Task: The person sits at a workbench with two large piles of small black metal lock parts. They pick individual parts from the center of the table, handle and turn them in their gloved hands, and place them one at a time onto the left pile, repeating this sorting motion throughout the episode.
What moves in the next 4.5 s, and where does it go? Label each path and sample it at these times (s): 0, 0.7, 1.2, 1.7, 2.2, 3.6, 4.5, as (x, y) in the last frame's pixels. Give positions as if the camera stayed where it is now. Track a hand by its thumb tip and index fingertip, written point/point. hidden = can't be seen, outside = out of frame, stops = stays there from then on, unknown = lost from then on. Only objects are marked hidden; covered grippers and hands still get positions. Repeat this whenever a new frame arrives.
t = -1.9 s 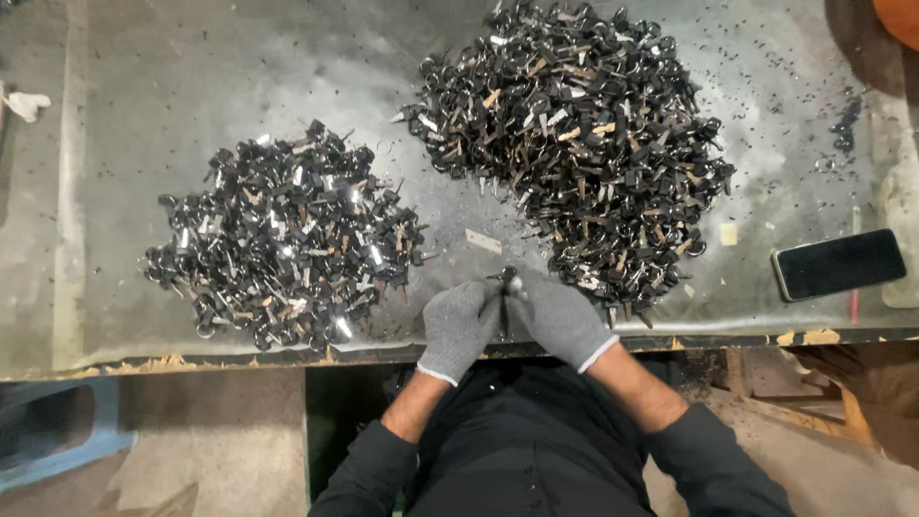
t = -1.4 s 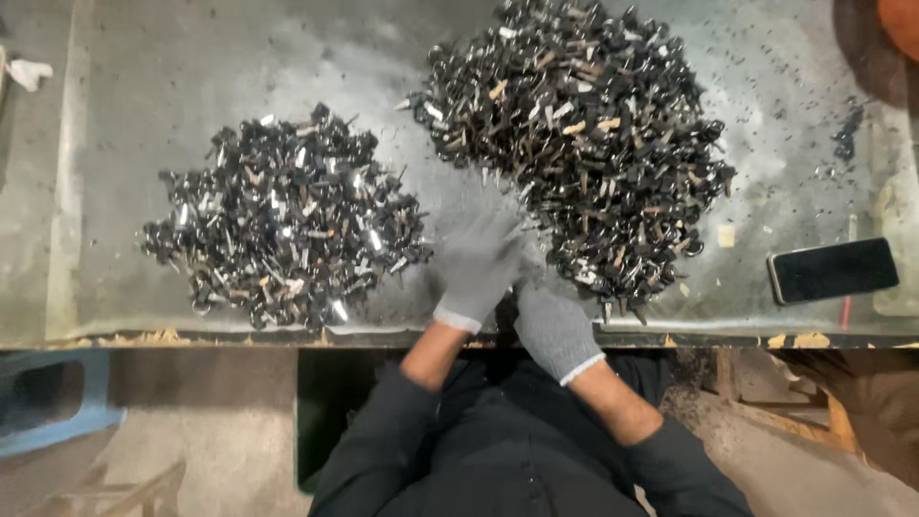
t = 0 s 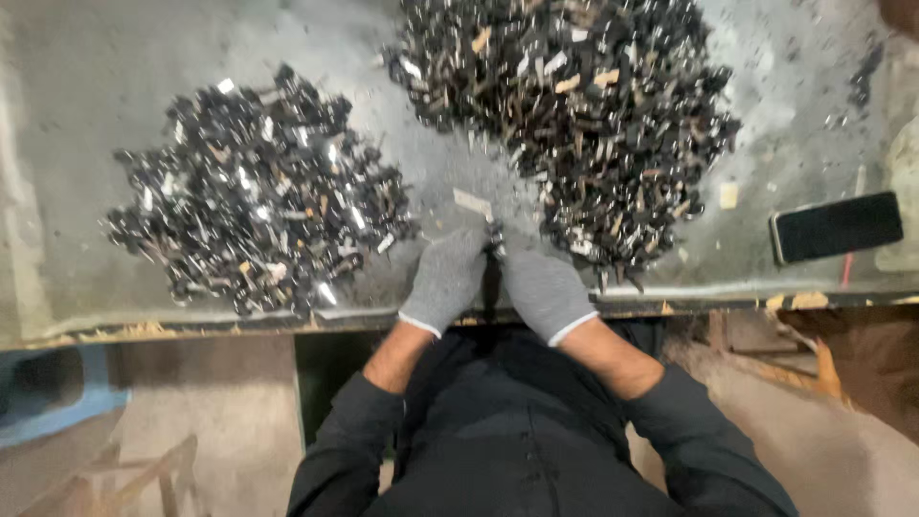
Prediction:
black-headed keys on a ring: (494, 234) (504, 236) (508, 235) (507, 260) (508, 247) (507, 223) (502, 238)
left hand: (478, 256)/(481, 246) (487, 258)/(491, 246) (489, 257)/(492, 247) (493, 272)/(494, 235) (487, 248)/(484, 230) (487, 250)/(489, 233) (489, 257)/(492, 244)
right hand: (517, 263)/(519, 244) (515, 258)/(525, 248) (525, 260)/(525, 247) (520, 277)/(524, 247) (517, 282)/(529, 256) (528, 254)/(530, 245) (519, 260)/(526, 251)

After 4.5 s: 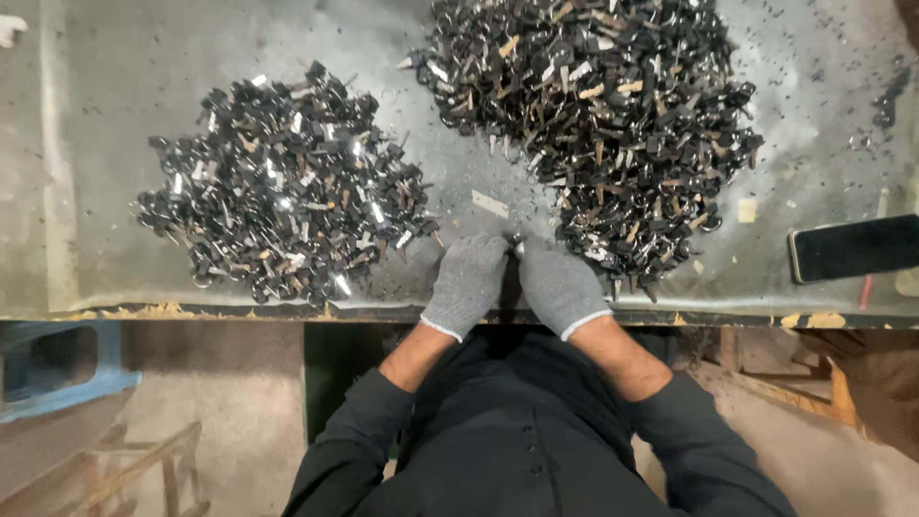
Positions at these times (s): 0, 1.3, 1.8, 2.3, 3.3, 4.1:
black-headed keys on a ring: (515, 241) (510, 228) (514, 252) (515, 245) (435, 201) (435, 201)
black-headed keys on a ring: hidden hidden hidden hidden (521, 266) (512, 235)
right hand: (531, 264)/(538, 255) (525, 257)/(529, 215) (538, 266)/(544, 260) (523, 263)/(533, 244) (531, 277)/(538, 241) (512, 269)/(521, 233)

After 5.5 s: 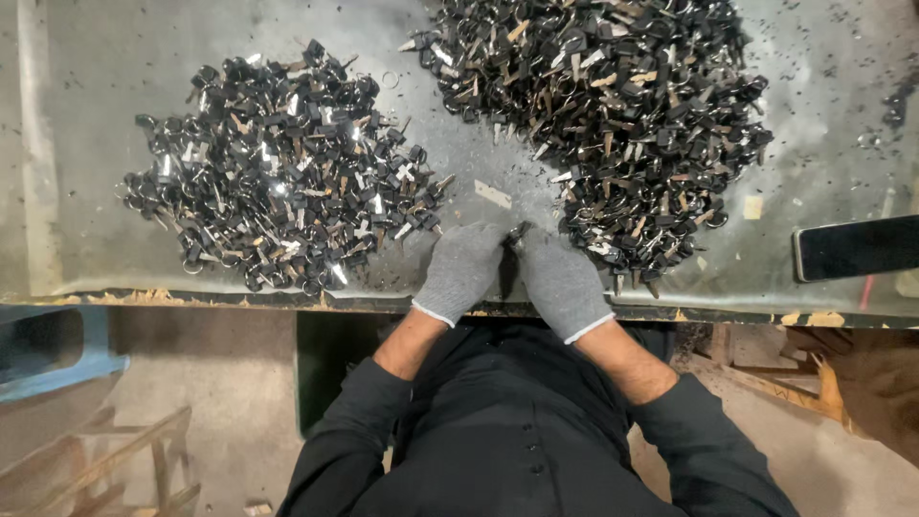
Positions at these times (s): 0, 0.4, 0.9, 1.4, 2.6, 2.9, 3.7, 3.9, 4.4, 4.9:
left hand: (497, 248)/(500, 237) (499, 249)/(501, 240) (493, 248)/(487, 206) (492, 251)/(493, 243) (493, 255)/(495, 238) (494, 252)/(489, 252) (516, 227)/(523, 210) (515, 251)/(517, 241) (497, 247)/(502, 233) (501, 247)/(509, 226)
right hand: (523, 252)/(531, 243) (531, 247)/(538, 233) (527, 255)/(532, 239) (524, 253)/(536, 230) (518, 259)/(526, 225) (531, 257)/(532, 248) (527, 287)/(530, 268) (532, 269)/(533, 258) (528, 243)/(539, 241) (530, 251)/(538, 249)

